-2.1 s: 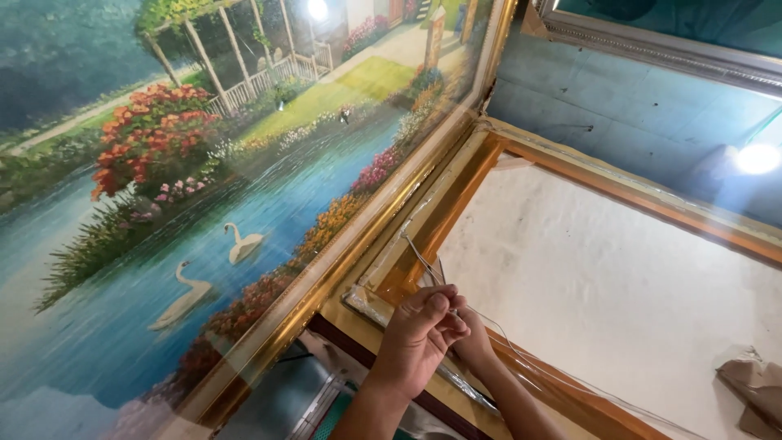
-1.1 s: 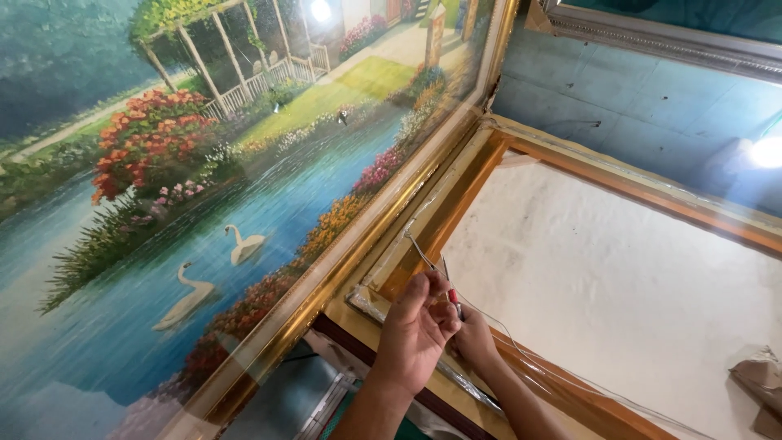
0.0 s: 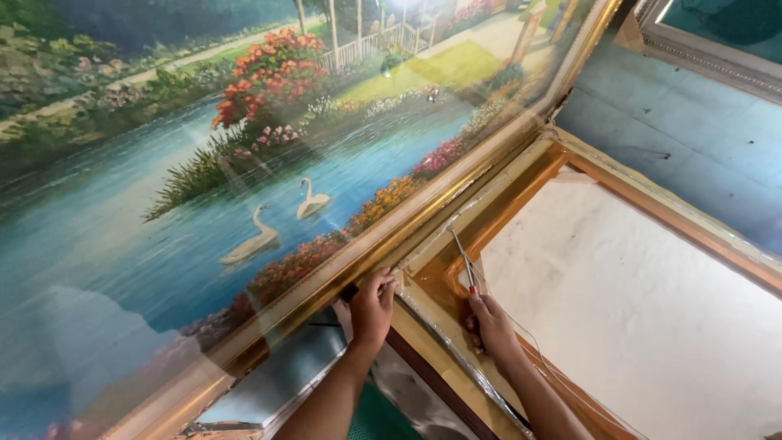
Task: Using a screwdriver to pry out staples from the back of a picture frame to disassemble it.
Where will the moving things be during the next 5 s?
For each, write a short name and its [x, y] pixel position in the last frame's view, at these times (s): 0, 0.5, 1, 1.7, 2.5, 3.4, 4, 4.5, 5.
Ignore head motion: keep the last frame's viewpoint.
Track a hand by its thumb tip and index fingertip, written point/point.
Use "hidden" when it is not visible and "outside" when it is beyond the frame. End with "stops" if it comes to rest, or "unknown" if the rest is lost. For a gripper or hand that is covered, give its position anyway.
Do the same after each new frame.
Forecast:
red-handled screwdriver: [473, 291] [439, 270] [438, 258] [438, 253] [438, 250] [439, 259] [442, 258] [441, 259] [433, 271]
left hand: [397, 287]/[390, 277] [393, 280]/[391, 267] [396, 278]/[395, 266] [397, 277]/[398, 265] [397, 278]/[397, 265] [398, 277]/[398, 267] [397, 278]/[399, 268] [399, 277]/[399, 266] [393, 278]/[379, 254]
right hand: [477, 294]/[465, 309] [431, 272]/[428, 270] [443, 258]/[444, 259] [445, 254]/[445, 253] [443, 251]/[445, 248] [438, 261]/[440, 262] [442, 261]/[444, 258] [440, 261]/[441, 261] [435, 262]/[446, 280]

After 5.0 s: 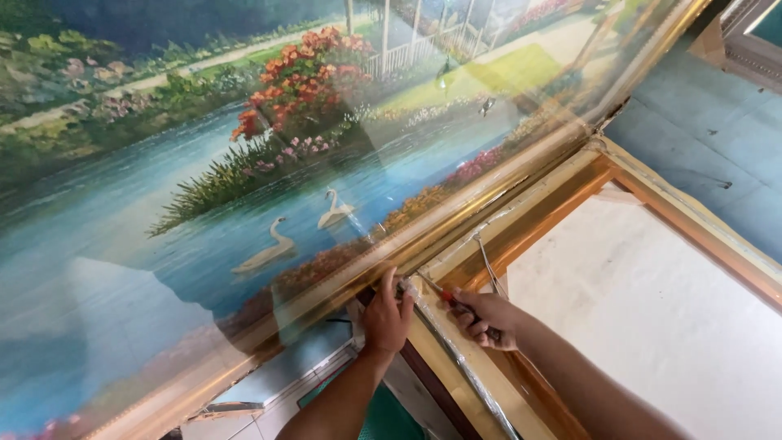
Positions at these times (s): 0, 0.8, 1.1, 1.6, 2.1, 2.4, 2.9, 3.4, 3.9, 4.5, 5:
red-handled screwdriver: [447, 296] [445, 256] [437, 254] [438, 259] [438, 258] [438, 258] [435, 257] stops
left hand: [404, 294]/[391, 266] [408, 294]/[398, 279] [408, 295]/[395, 275] [409, 295]/[400, 279] [408, 307]/[416, 303] [408, 307]/[414, 304] [401, 303]/[402, 296] stops
right hand: [450, 285]/[460, 308] [430, 282]/[437, 273] [424, 277]/[433, 275] [423, 283]/[430, 277] [425, 281]/[430, 274] [423, 282]/[430, 276] [415, 279]/[421, 272] [415, 281]/[423, 273] [418, 283]/[420, 271] [415, 279]/[427, 278] [418, 280]/[428, 280]

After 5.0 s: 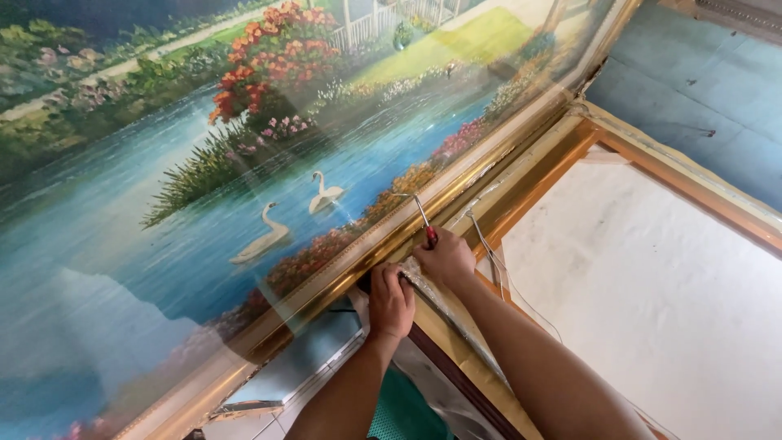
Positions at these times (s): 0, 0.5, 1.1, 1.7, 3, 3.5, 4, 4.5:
red-handled screwdriver: [430, 233] [433, 232] [473, 230] [651, 347] outside outside outside outside
left hand: [403, 279]/[402, 268] [402, 279]/[402, 268] [403, 283]/[405, 261] [414, 302]/[413, 280] outside outside outside outside
right hand: [418, 253]/[428, 253] [421, 254]/[432, 250] [444, 237]/[455, 240] [616, 339]/[629, 351] outside outside outside outside

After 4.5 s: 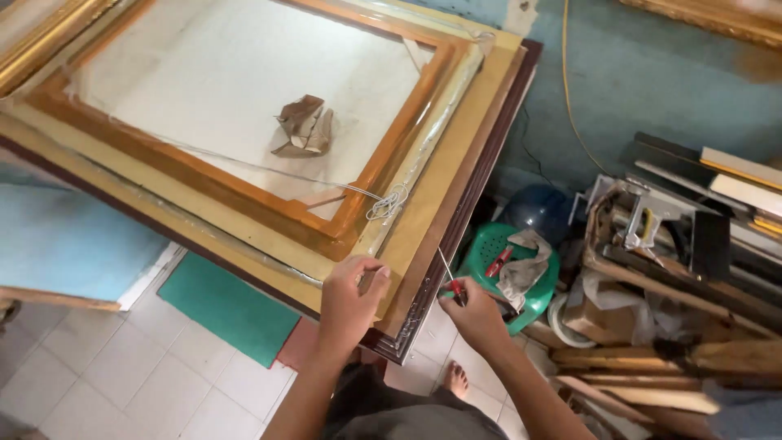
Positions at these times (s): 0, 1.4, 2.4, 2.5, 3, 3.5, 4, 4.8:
red-handled screwdriver: [455, 286] [409, 265] [417, 232] [413, 228] [404, 221] [416, 229] [416, 232] [413, 249]
left hand: [386, 271]/[386, 270] [359, 264]/[342, 260] [358, 256]/[301, 255] [357, 254]/[299, 254] [356, 250]/[298, 254] [354, 249]/[298, 253] [361, 254]/[303, 257] [358, 256]/[302, 259]
right hand: [441, 301]/[445, 291] [416, 275]/[402, 262] [419, 230]/[417, 235] [416, 225]/[411, 229] [404, 219]/[411, 224] [414, 222]/[430, 247] [415, 225]/[447, 239] [402, 232]/[413, 260]

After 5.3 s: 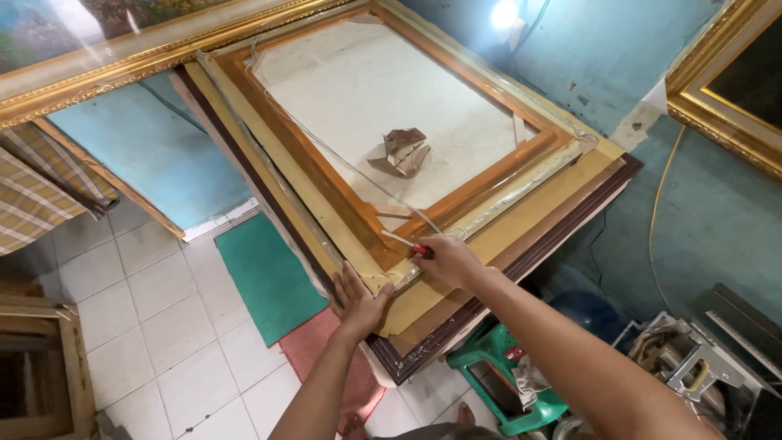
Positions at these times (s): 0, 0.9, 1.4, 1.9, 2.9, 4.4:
red-handled screwdriver: [419, 248] [416, 255] [448, 299] [456, 315] [447, 296] [437, 264]
left hand: [391, 280]/[344, 263] [394, 282]/[346, 263] [394, 280]/[346, 262] [400, 288]/[371, 253] [393, 298]/[392, 296] [380, 265]/[330, 253]
right hand: [416, 264]/[425, 258] [419, 273]/[423, 265] [437, 315]/[449, 315] [445, 333]/[447, 326] [442, 305]/[441, 301] [415, 247]/[413, 245]

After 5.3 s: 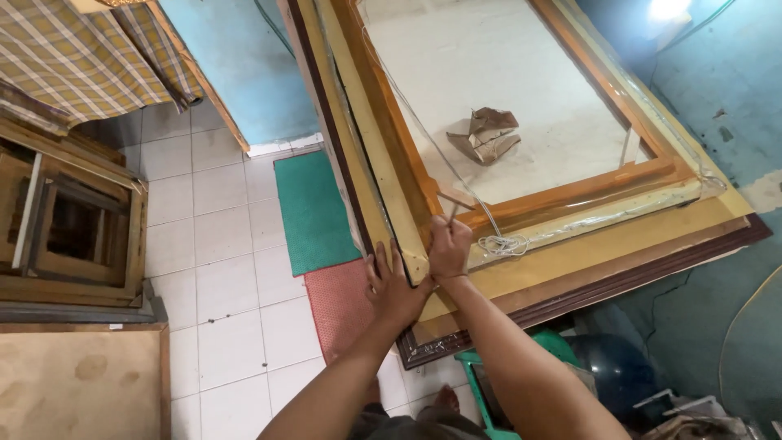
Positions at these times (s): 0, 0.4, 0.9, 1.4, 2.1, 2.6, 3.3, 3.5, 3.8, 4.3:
red-handled screwdriver: [450, 225] [492, 229] [470, 231] [471, 253] [477, 243] [525, 256] [560, 263] [563, 258] [558, 253] [514, 272]
silver picture-hanging cord: [422, 131] [422, 131] [422, 131] [422, 131] [422, 131] [417, 140] [425, 140] [430, 142] [432, 140] [432, 147]
left hand: [433, 274]/[391, 240] [435, 276]/[390, 243] [435, 281]/[391, 247] [440, 285]/[393, 251] [435, 290]/[390, 253] [435, 292]/[390, 256] [454, 291]/[431, 251] [491, 293]/[492, 253] [507, 255]/[498, 256] [518, 296]/[506, 276]
right hand: [435, 215]/[439, 241] [480, 214]/[480, 243] [454, 229]/[463, 251] [456, 241]/[460, 263] [461, 235]/[465, 258] [504, 244]/[500, 261] [543, 257]/[536, 262] [544, 250]/[537, 255] [551, 248]/[545, 230] [522, 270]/[513, 269]

